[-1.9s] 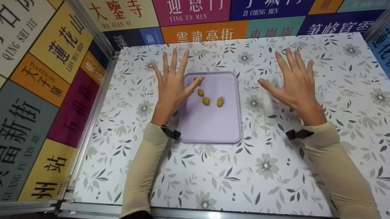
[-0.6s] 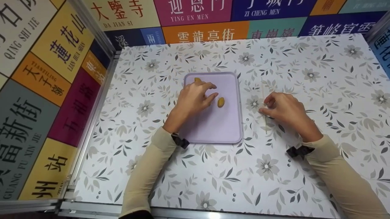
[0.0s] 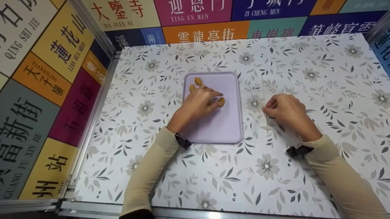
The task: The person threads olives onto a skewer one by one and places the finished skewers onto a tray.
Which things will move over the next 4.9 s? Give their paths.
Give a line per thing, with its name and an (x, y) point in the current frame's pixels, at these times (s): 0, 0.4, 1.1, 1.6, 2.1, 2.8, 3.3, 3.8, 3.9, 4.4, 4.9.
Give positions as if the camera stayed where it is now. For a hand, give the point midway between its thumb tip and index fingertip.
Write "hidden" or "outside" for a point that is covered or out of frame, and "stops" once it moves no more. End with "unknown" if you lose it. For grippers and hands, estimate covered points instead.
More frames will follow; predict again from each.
thin wooden skewer: (265, 106) (264, 105) (267, 108) (268, 105) (256, 101) (239, 96) (239, 97) (240, 97) (240, 97) (240, 97) (233, 87)
green olive: (221, 102) (222, 102) (222, 104) (222, 99) (211, 80) (211, 80) (212, 81) (214, 84) (214, 85) (214, 82) (198, 72)
left hand: (225, 96) (228, 97) (228, 100) (227, 97) (216, 77) (214, 77) (216, 78) (218, 81) (218, 82) (217, 79) (202, 69)
right hand: (268, 107) (270, 106) (276, 108) (279, 110) (269, 97) (259, 103) (258, 103) (258, 102) (259, 101) (256, 102) (260, 99)

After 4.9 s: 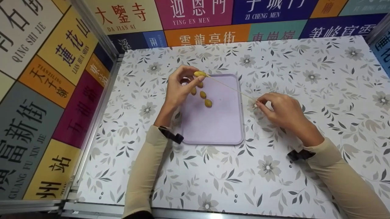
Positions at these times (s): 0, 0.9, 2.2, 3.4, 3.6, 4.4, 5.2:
thin wooden skewer: (234, 89) (231, 87) (231, 88) (230, 88) (230, 87) (230, 86) (228, 83)
right hand: (261, 101) (263, 98) (262, 99) (261, 99) (261, 99) (262, 96) (264, 93)

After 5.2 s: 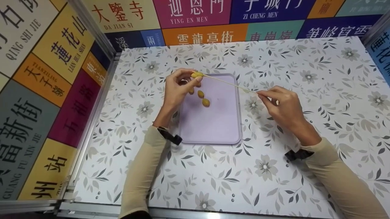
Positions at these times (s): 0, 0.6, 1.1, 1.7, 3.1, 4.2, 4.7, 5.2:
green olive: (197, 75) (198, 76) (201, 78) (203, 79) (206, 82) (210, 83) (212, 84) (215, 86)
left hand: (202, 73) (204, 74) (206, 76) (208, 77) (211, 79) (215, 82) (217, 82) (221, 84)

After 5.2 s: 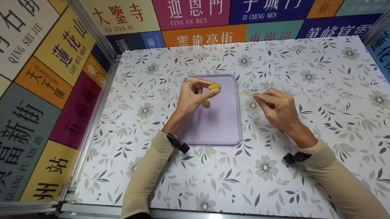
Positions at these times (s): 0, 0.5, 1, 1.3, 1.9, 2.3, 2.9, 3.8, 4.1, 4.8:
thin wooden skewer: (221, 87) (220, 88) (218, 88) (218, 89) (218, 91) (217, 91) (215, 93) (218, 89) (218, 89) (228, 75)
green olive: (214, 87) (217, 89) (219, 91) (220, 92) (224, 96) (226, 97) (230, 101) (230, 100) (229, 99) (241, 91)
left hand: (220, 85) (221, 87) (224, 89) (226, 91) (230, 93) (232, 95) (235, 98) (235, 98) (235, 97) (209, 90)
right hand: (258, 95) (255, 97) (254, 99) (254, 100) (251, 102) (251, 102) (250, 103) (246, 105) (245, 105) (250, 101)

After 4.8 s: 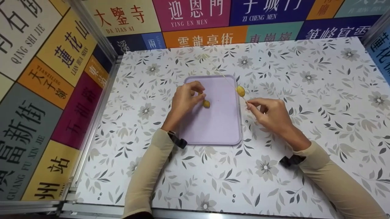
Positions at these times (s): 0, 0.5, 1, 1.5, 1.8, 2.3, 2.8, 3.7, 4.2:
thin wooden skewer: (229, 75) (226, 78) (225, 79) (224, 81) (225, 81) (219, 89) (219, 95) stops
green olive: (241, 91) (240, 92) (239, 93) (238, 94) (239, 94) (235, 98) stops
green olive: (207, 104) (207, 105) (209, 107) (210, 105) (206, 97) (194, 82) (190, 80) stops
left hand: (210, 90) (211, 99) (214, 103) (215, 101) (212, 94) (200, 80) (195, 77) stops
right hand: (250, 101) (251, 102) (250, 103) (249, 103) (249, 103) (248, 106) stops

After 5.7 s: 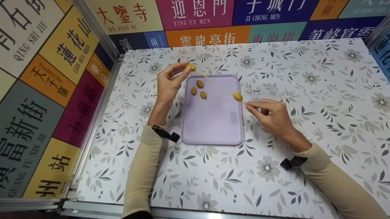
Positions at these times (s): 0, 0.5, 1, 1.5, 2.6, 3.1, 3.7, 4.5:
green olive: (191, 68) (197, 69) (203, 72) (209, 74) (216, 81) (220, 85) (223, 88) (226, 93)
left hand: (193, 64) (198, 66) (204, 68) (211, 72) (219, 79) (222, 82) (225, 86) (229, 91)

